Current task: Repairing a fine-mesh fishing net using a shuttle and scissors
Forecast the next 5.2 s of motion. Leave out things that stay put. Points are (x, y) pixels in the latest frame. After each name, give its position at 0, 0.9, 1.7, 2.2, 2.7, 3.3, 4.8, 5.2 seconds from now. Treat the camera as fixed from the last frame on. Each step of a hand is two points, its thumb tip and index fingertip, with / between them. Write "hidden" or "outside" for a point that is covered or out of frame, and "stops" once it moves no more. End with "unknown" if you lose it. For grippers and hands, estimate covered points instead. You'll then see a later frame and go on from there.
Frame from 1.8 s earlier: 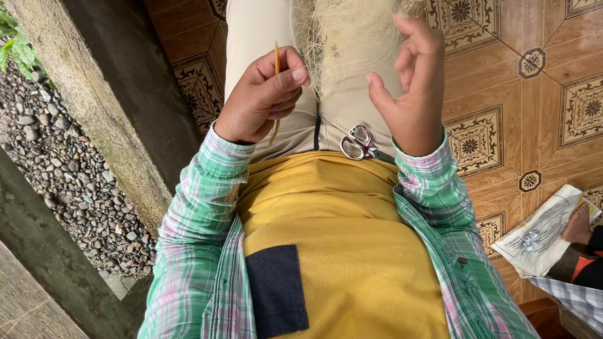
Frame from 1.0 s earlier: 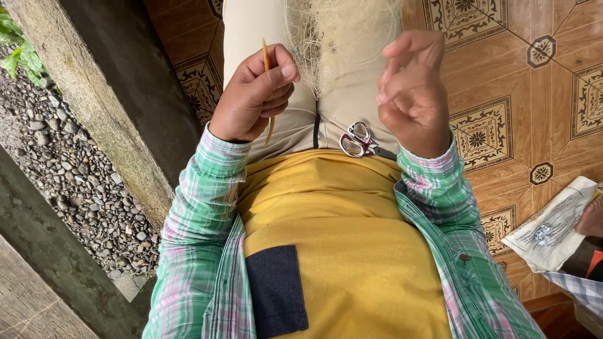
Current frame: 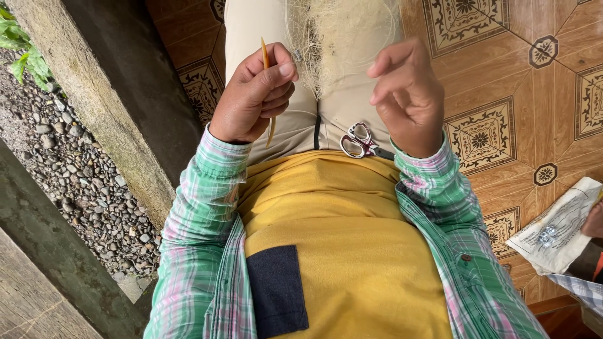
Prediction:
yellow netting shuttle: (271, 91) (275, 83) (271, 87) (269, 99) (261, 90) (248, 101) (259, 93) (265, 97)
pale fine-mesh fishing net: (349, 36) (347, 17) (344, 17) (355, 16) stops
left hand: (290, 66)/(287, 78) (308, 82)/(301, 89) (301, 88)/(296, 96) (295, 74)/(288, 83) (288, 73)/(288, 78) (241, 65)/(248, 69) (255, 51)/(259, 58) (264, 57)/(270, 65)
right hand: (373, 82)/(375, 99) (376, 96)/(349, 44) (395, 37)/(395, 33) (511, 29)/(488, 9) (506, 16)/(496, 8) (504, 7)/outside (376, 56)/(377, 21) (351, 49)/(369, 51)

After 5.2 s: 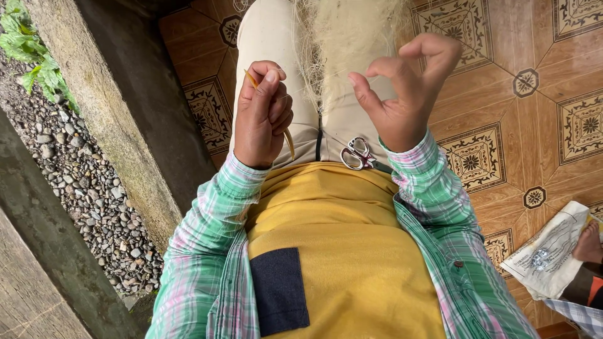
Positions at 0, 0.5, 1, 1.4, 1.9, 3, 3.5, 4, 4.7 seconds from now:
yellow netting shuttle: (274, 109) (275, 114) (274, 115) (275, 115) (275, 107) (312, 128) (283, 122) (293, 103) (317, 105)
pale fine-mesh fishing net: (356, 40) (356, 41) (349, 41) (349, 38) (346, 38) (347, 33) (355, 32) (355, 23) outside
left hand: (276, 74)/(280, 81) (278, 81)/(283, 87) (277, 81)/(281, 87) (280, 82)/(283, 89) (298, 95)/(299, 101) (333, 123)/(323, 121) (306, 130)/(331, 83) (346, 90)/(339, 86) (370, 107)/(376, 100)
right hand: (353, 70)/(369, 72) (372, 67)/(382, 85) (380, 79)/(357, 92) (395, 82)/(360, 61) (387, 86)/(355, 78) (361, 98)/(365, 95) (368, 84)/(372, 82) (360, 94)/(363, 87) (351, 107)/(359, 107)

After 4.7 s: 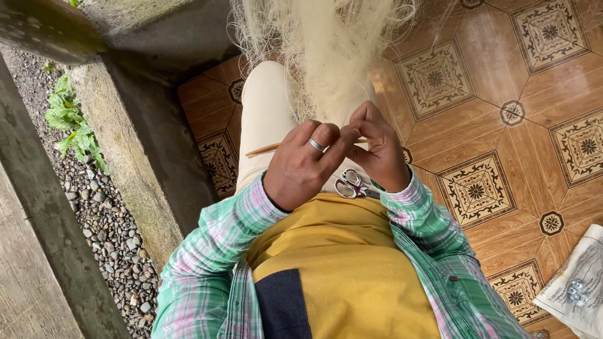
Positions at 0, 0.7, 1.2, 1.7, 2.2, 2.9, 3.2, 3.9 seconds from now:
yellow netting shuttle: (303, 142) (347, 145) (357, 153) (380, 189) (370, 215) (332, 168) (290, 142) (298, 137)
pale fine-mesh fishing net: (334, 52) (337, 40) (335, 43) (330, 56) (336, 68) (331, 79) (329, 80) (335, 77)
left hand: (346, 140)/(351, 135) (373, 174)/(384, 176) (372, 172)/(387, 170) (389, 223)/(397, 225) (378, 234)/(389, 231) (344, 166)/(347, 151) (312, 137)/(327, 129) (323, 133)/(335, 131)
right hand: (335, 142)/(343, 142) (332, 142)/(334, 136) (333, 141)/(334, 133) (343, 131)/(344, 127) (354, 130)/(352, 129) (358, 135)/(360, 133) (359, 132)/(360, 131) (356, 139)/(359, 134)

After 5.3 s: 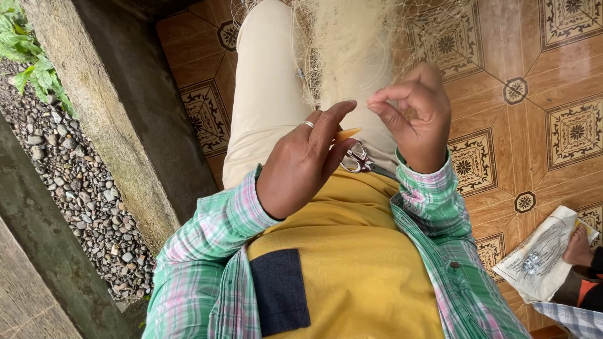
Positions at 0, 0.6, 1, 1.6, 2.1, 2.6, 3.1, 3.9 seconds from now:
yellow netting shuttle: (325, 141) (311, 162) (311, 154) (311, 156) (307, 148) (312, 124) (316, 117) (332, 120)
left hand: (352, 140)/(350, 104) (343, 157)/(350, 144) (342, 151)/(352, 137) (346, 151)/(354, 139) (337, 140)/(344, 130) (341, 116)/(354, 101) (346, 108)/(350, 107) (361, 117)/(371, 116)
right hand: (372, 99)/(376, 97) (369, 112)/(373, 103) (377, 116)/(371, 111) (380, 107)/(379, 106) (385, 97)/(374, 100) (370, 104)/(376, 101) (362, 111)/(372, 106) (368, 116)/(371, 114)

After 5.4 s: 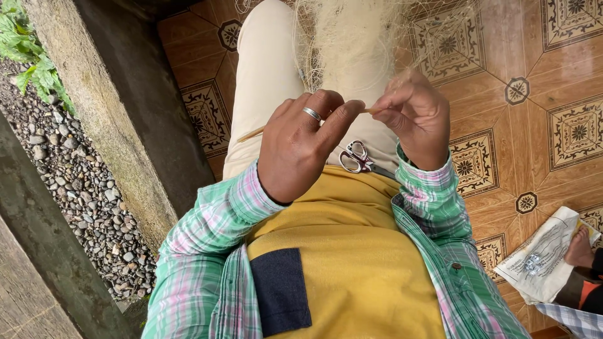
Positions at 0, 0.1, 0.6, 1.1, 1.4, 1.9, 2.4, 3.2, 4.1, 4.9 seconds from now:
yellow netting shuttle: (306, 117) (304, 119) (307, 114) (333, 124) (386, 164) (349, 132) (307, 150) (307, 142) (322, 142) (309, 152)
small metal scissors: (362, 161) (362, 161) (362, 161) (362, 161) (362, 161) (362, 161) (362, 161) (362, 161) (371, 165) (373, 173)
pale fine-mesh fishing net: (356, 40) (356, 39) (359, 38) (359, 38) (358, 39) (357, 41) (356, 41) (356, 40) (359, 53) (364, 42)
left hand: (343, 114)/(358, 101) (341, 115)/(354, 105) (343, 108)/(360, 102) (374, 138)/(400, 128) (404, 218)/(416, 219) (362, 146)/(365, 111) (344, 142)/(333, 134) (343, 133)/(346, 131) (357, 154)/(355, 158) (360, 187)/(366, 157)
right hand: (374, 110)/(379, 109) (373, 108)/(377, 109) (371, 111)/(375, 109) (368, 104)/(372, 111) (375, 101)/(374, 101) (375, 99)/(374, 96) (370, 101)/(373, 96) (369, 108)/(363, 107) (371, 106)/(372, 104) (408, 114)/(396, 100)

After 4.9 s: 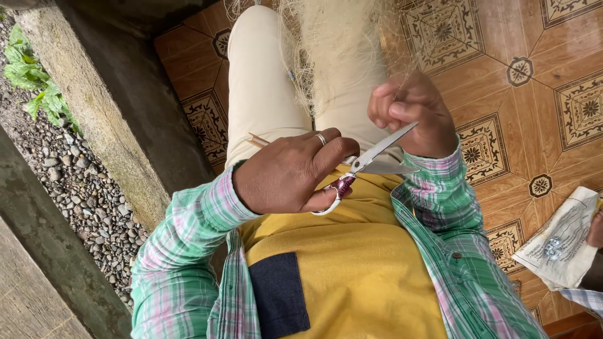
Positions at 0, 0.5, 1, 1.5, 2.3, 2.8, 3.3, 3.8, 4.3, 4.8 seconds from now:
yellow netting shuttle: (297, 153) (291, 147) (294, 145) (295, 148) (291, 147) (307, 138) (317, 141) (297, 89) (246, 98) (242, 102)
small metal scissors: (356, 169) (357, 141) (362, 136) (361, 136) (358, 136) (354, 145) (351, 154) (347, 162) stops
pale fine-mesh fishing net: (341, 40) (341, 40) (344, 41) (343, 40) (343, 41) (339, 56) (341, 46) (335, 37) (335, 43) (327, 37)
left hand: (350, 183)/(353, 153) (344, 163)/(338, 141) (344, 158)/(339, 139) (341, 160)/(339, 141) (337, 161)/(339, 138) (352, 149)/(350, 158) (360, 154)/(363, 155) (337, 95)/(321, 56) (271, 85)/(265, 91) (261, 90)/(261, 93)
right hand: (393, 107)/(379, 94) (405, 109)/(398, 87) (401, 114)/(393, 95) (399, 122)/(387, 103) (396, 122)/(378, 104) (377, 85)/(352, 81) (384, 87)/(360, 87) (377, 97)/(359, 103) (363, 80)/(342, 90) (320, 83)/(331, 83)

